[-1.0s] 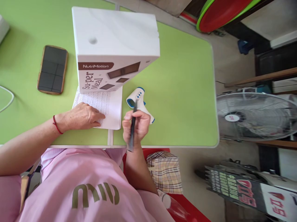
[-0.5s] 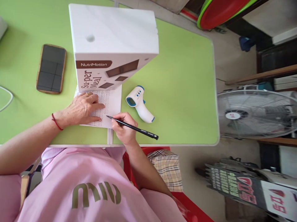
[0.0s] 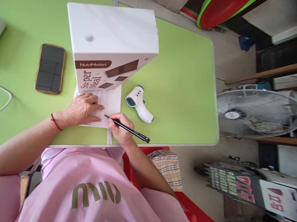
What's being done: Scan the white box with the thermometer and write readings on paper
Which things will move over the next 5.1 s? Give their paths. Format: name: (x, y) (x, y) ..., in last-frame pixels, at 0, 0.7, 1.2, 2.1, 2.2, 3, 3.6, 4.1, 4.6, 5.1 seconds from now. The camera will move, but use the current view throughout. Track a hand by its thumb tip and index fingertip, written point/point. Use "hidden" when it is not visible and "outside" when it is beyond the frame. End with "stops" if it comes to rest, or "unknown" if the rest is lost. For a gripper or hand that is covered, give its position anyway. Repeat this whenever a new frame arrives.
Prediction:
black pen: (128, 129) (128, 129) (129, 128) (128, 130) (130, 129) (131, 128) (132, 127) (130, 127) (124, 124) (116, 120)
white paper with handwritten readings: (99, 107) (99, 107) (99, 107) (99, 107) (99, 107) (100, 107) (99, 107) (99, 107) (92, 117) (92, 117)
left hand: (100, 118)/(101, 108) (100, 117)/(104, 107) (99, 117)/(103, 106) (100, 117)/(104, 107) (100, 117)/(104, 106) (100, 117)/(102, 108) (99, 118)/(101, 108) (98, 118)/(101, 107) (99, 101)/(91, 96) (94, 92)/(79, 60)
right hand: (108, 118)/(109, 121) (109, 119)/(109, 121) (110, 119)/(110, 121) (110, 118)/(110, 121) (111, 118)/(111, 120) (112, 118)/(112, 119) (113, 118)/(113, 120) (111, 118)/(112, 120) (121, 113)/(114, 107) (133, 109)/(145, 95)

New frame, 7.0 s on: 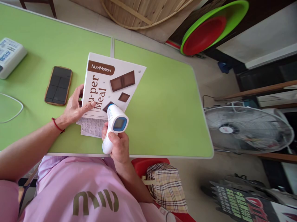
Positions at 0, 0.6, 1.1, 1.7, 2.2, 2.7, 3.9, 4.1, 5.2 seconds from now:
white NutriMotion Super Meal box: (110, 85) (111, 85) (111, 85) (110, 85) (108, 77) (110, 78) (108, 68) stops
white and blue infrared thermometer: (114, 126) (114, 126) (114, 127) (114, 127) (138, 118) (137, 113) (140, 115) stops
black pen: (116, 130) (116, 130) (116, 130) (116, 130) (116, 130) (116, 130) (132, 140) (136, 130) (128, 132)
white paper with handwritten readings: (94, 126) (94, 126) (94, 126) (94, 126) (94, 126) (94, 126) (100, 112) stops
left hand: (96, 105)/(91, 89) (97, 105)/(91, 90) (97, 106)/(89, 87) (98, 105)/(88, 89) (95, 104)/(85, 80) (95, 103)/(86, 80) (102, 125)/(101, 120) (100, 125)/(98, 125) (99, 125)/(99, 123)
right hand: (108, 132)/(104, 131) (108, 132)/(103, 127) (108, 131)/(103, 126) (107, 132)/(104, 131) (127, 127)/(127, 122) (134, 118)/(141, 117) (125, 129)/(117, 121) (112, 124)/(113, 122) (110, 123)/(111, 127)

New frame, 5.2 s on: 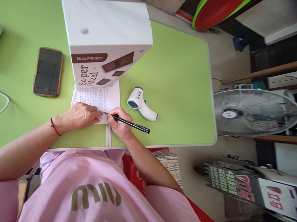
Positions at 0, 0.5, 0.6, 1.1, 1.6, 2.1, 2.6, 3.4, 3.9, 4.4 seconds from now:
white NutriMotion Super Meal box: (104, 45) (104, 45) (104, 45) (104, 45) (104, 45) (104, 45) (104, 45) (104, 45) (104, 45) (101, 51)
black pen: (128, 123) (129, 122) (128, 122) (130, 123) (130, 123) (131, 122) (133, 122) (132, 122) (122, 117) (116, 115)
white paper with handwritten readings: (97, 104) (97, 103) (97, 103) (97, 103) (97, 103) (97, 103) (97, 103) (97, 103) (89, 114) (89, 114)
left hand: (97, 117)/(97, 115) (96, 116)/(97, 115) (97, 116)/(97, 115) (97, 117)/(97, 116) (97, 116)/(98, 115) (97, 116)/(98, 115) (97, 117)/(98, 115) (97, 117)/(98, 115) (85, 85)/(77, 84) (88, 88)/(67, 54)
right hand: (108, 115)/(110, 119) (109, 114)/(111, 118) (109, 114)/(111, 119) (110, 114)/(111, 118) (111, 114)/(112, 118) (111, 114)/(113, 117) (112, 114)/(114, 118) (112, 113)/(114, 117) (123, 104)/(115, 99) (120, 106)/(110, 99)

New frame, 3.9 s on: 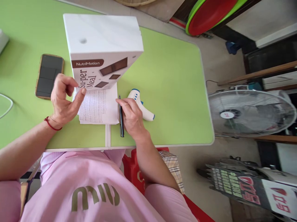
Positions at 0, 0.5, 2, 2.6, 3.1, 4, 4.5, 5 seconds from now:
white NutriMotion Super Meal box: (101, 53) (100, 57) (105, 72) (105, 73) (105, 72) (106, 69) (106, 69) (101, 55)
white and blue infrared thermometer: (141, 105) (141, 105) (110, 112) (109, 112) (109, 112) (109, 112) (110, 111) (138, 99)
black pen: (121, 118) (115, 116) hidden hidden hidden hidden hidden (114, 115)
left hand: (85, 88)/(78, 87) (88, 91)/(68, 60) (89, 94)/(82, 75) (90, 96)/(83, 77) (89, 95)/(83, 77) (90, 94)/(85, 79) (90, 94)/(83, 76) (86, 92)/(69, 60)
right hand: (122, 105)/(113, 101) (118, 107)/(109, 101) (104, 118)/(102, 117) (102, 119)/(100, 117) (102, 119)/(99, 115) (102, 119)/(100, 117) (103, 118)/(100, 117) (130, 108)/(140, 99)

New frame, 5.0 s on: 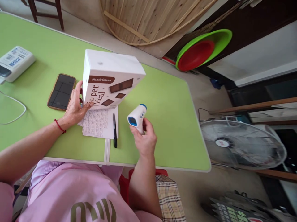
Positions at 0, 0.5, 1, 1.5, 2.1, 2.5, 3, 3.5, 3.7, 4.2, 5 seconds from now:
white and blue infrared thermometer: (138, 118) (131, 119) (136, 122) stops
black pen: (115, 131) (115, 131) (117, 129) (129, 139) (128, 138) (128, 140) stops
left hand: (94, 106)/(84, 80) (92, 106)/(87, 86) (101, 120)/(102, 118) (98, 129)/(98, 125) (99, 131)/(101, 128) stops
right hand: (130, 125)/(139, 118) (129, 125)/(135, 119) (117, 129)/(116, 121) (122, 136)/(126, 131) (112, 130)/(113, 131) stops

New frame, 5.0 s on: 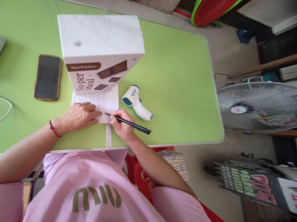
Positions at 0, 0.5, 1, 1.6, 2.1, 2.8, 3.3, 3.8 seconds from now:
black pen: (129, 123) (129, 124) (130, 123) (130, 122) (134, 123) (117, 113) (114, 116) (119, 113)
right hand: (111, 117)/(111, 118) (111, 116)/(112, 118) (112, 116)/(113, 118) (112, 116)/(113, 117) (117, 114)/(116, 115) (123, 106)/(112, 102) (111, 112)/(111, 103) (112, 123)/(111, 110)

